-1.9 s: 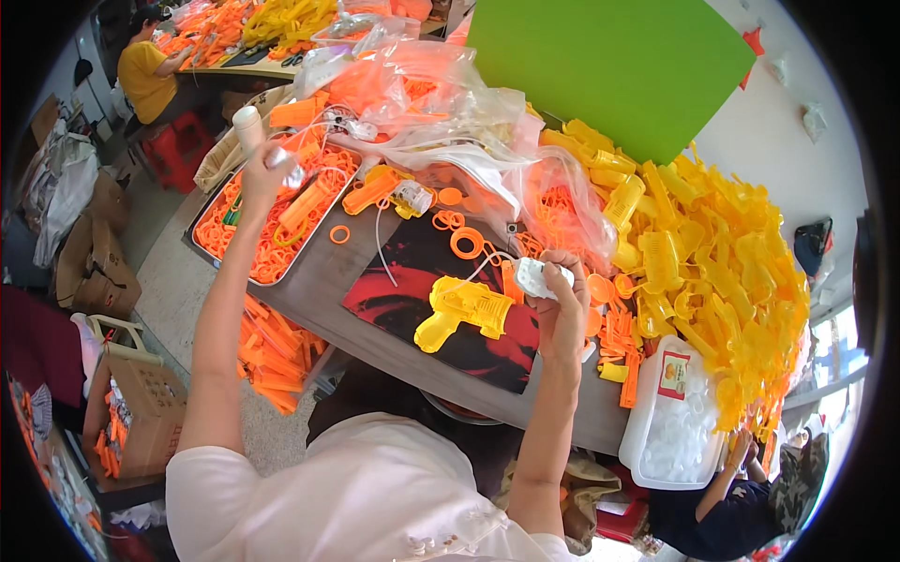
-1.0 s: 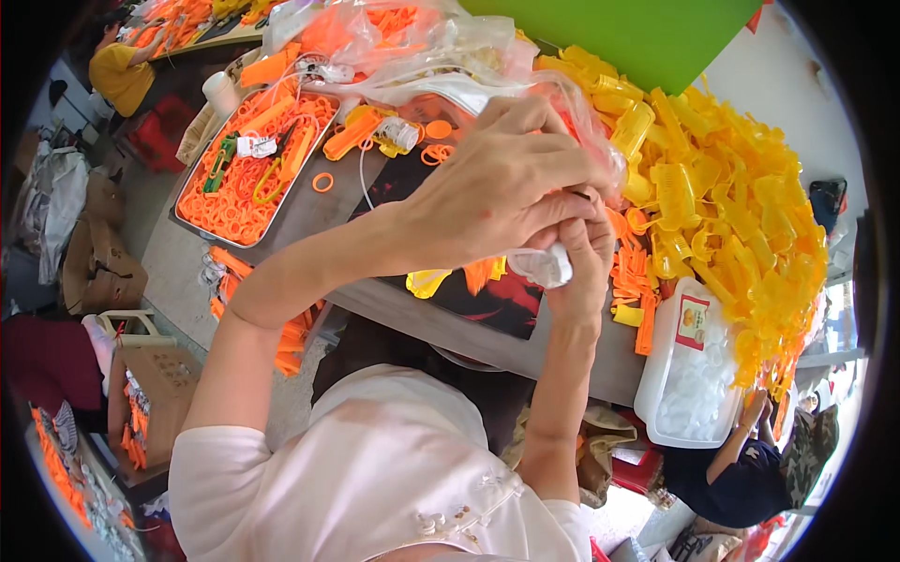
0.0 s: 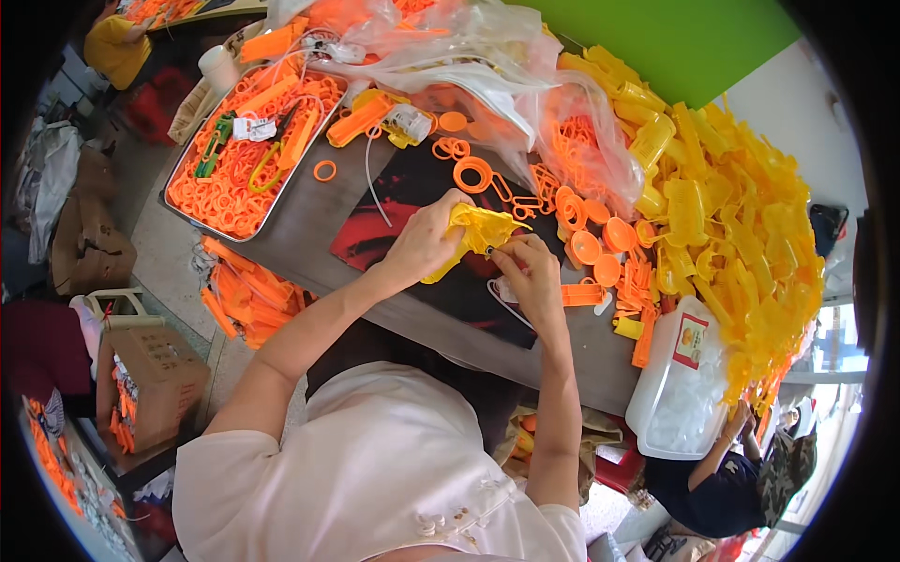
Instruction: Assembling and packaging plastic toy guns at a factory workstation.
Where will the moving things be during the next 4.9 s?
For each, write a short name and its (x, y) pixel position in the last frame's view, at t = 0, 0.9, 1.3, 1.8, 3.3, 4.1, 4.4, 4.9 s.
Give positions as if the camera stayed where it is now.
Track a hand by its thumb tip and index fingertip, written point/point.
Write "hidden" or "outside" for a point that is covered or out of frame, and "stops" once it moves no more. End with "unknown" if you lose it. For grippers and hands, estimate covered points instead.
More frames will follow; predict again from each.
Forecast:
yellow toy gun shell half: (475, 230) (482, 229) (483, 229) (446, 219) (495, 234) (474, 228) (471, 224) (481, 241)
white motor pump with tube: (506, 288) (504, 275) (516, 263) (518, 254) (510, 269) (516, 257) (511, 261) (513, 280)
orange battery compartment: (581, 295) (581, 295) (552, 295) (547, 310) (472, 234) (467, 253) (463, 248) (456, 244)
left hand: (463, 231)/(467, 206) (463, 232)/(469, 205) (479, 242)/(473, 240) (515, 260)/(516, 234) (469, 241)/(465, 217) (462, 270)/(465, 247) (456, 262)/(461, 241) (456, 262)/(459, 240)
right hand: (496, 259)/(499, 255) (482, 254)/(497, 256) (569, 308)/(578, 269) (556, 328)/(567, 304) (519, 271)/(523, 264) (498, 245)/(497, 234) (497, 242)/(492, 227) (504, 292)/(520, 258)

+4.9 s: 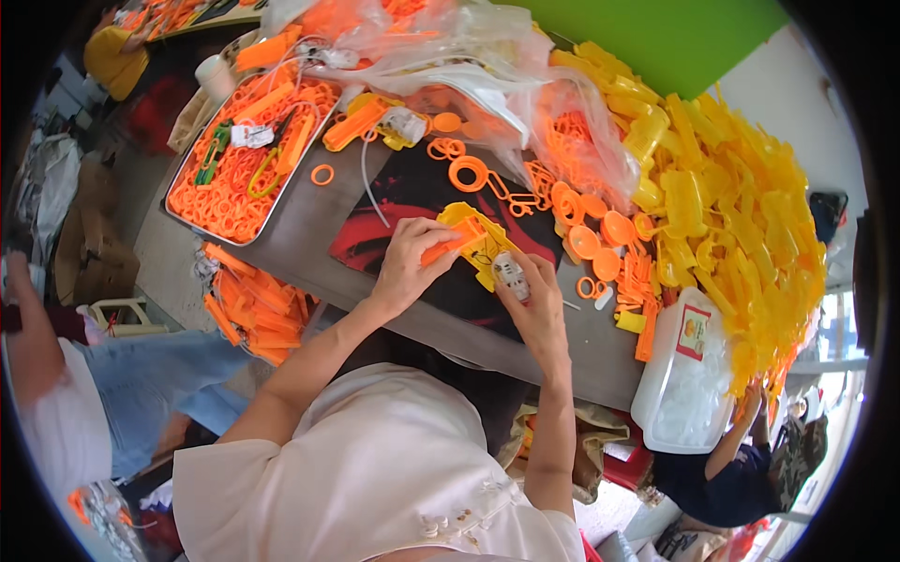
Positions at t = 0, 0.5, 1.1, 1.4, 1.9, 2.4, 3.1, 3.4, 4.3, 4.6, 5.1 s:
yellow toy gun shell half: (478, 239) (484, 244) (481, 253) (475, 254) (488, 263) (491, 260) (493, 267) (499, 261) (480, 256) (478, 278) (482, 246)
white motor pump with tube: (512, 277) (508, 276) (518, 256) (523, 266) (491, 227) (498, 229) (502, 239) (501, 237) (512, 245) (495, 270) (506, 254)
orange battery compartment: (453, 243) (456, 245) (457, 248) (448, 257) (435, 271) (433, 274) (434, 272) (438, 261) hidden hidden (454, 248)
left hand: (454, 261)/(456, 239) (455, 259)/(459, 237) (453, 258)/(457, 236) (504, 256)/(532, 237) (486, 249)/(492, 212) (489, 252)/(499, 219) (489, 252)/(505, 222) (483, 249)/(507, 221) (491, 249)/(513, 229) (481, 270)/(500, 245) (465, 257)/(462, 237)
right hand: (503, 289)/(518, 255) (498, 280)/(513, 255) (511, 278)/(527, 257) (511, 281)/(534, 251) (514, 304)/(520, 302) (490, 273)/(497, 268) (484, 290)/(525, 244) (487, 278)/(535, 230) (483, 269)/(538, 222) (498, 284)/(522, 249) (526, 258)/(533, 254)

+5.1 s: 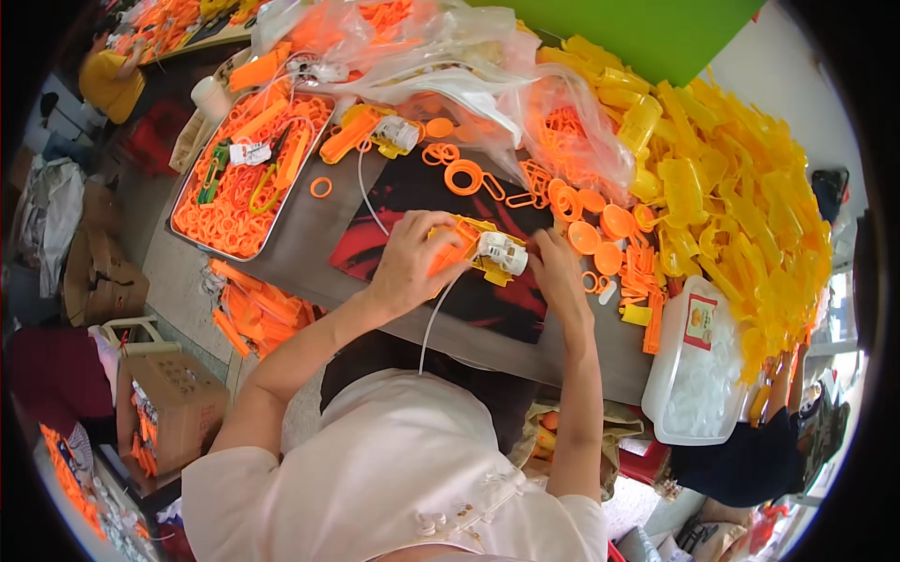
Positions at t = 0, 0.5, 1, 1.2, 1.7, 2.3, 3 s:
yellow toy gun shell half: (478, 246) (482, 251) (479, 250) (479, 249) (480, 255) (447, 228) (451, 236)
orange battery compartment: (450, 250) (459, 245) (463, 257) (459, 260) (442, 276) (447, 236) (438, 257)
orange ring trigger: (557, 226) (492, 296) (472, 274) (472, 277) (465, 277) (462, 274) (459, 270)
left hand: (462, 258)/(458, 239) (468, 253)/(461, 240) (472, 256)/(465, 245) (474, 256)/(465, 242) (470, 258)/(467, 235) (467, 278)/(472, 265) (433, 220)/(426, 191)
right hand: (525, 255)/(532, 250) (490, 309)/(500, 295) (469, 293)/(472, 275) (474, 296)/(472, 274) (473, 305)/(474, 279) (486, 269)/(499, 242) (493, 268)/(504, 245)

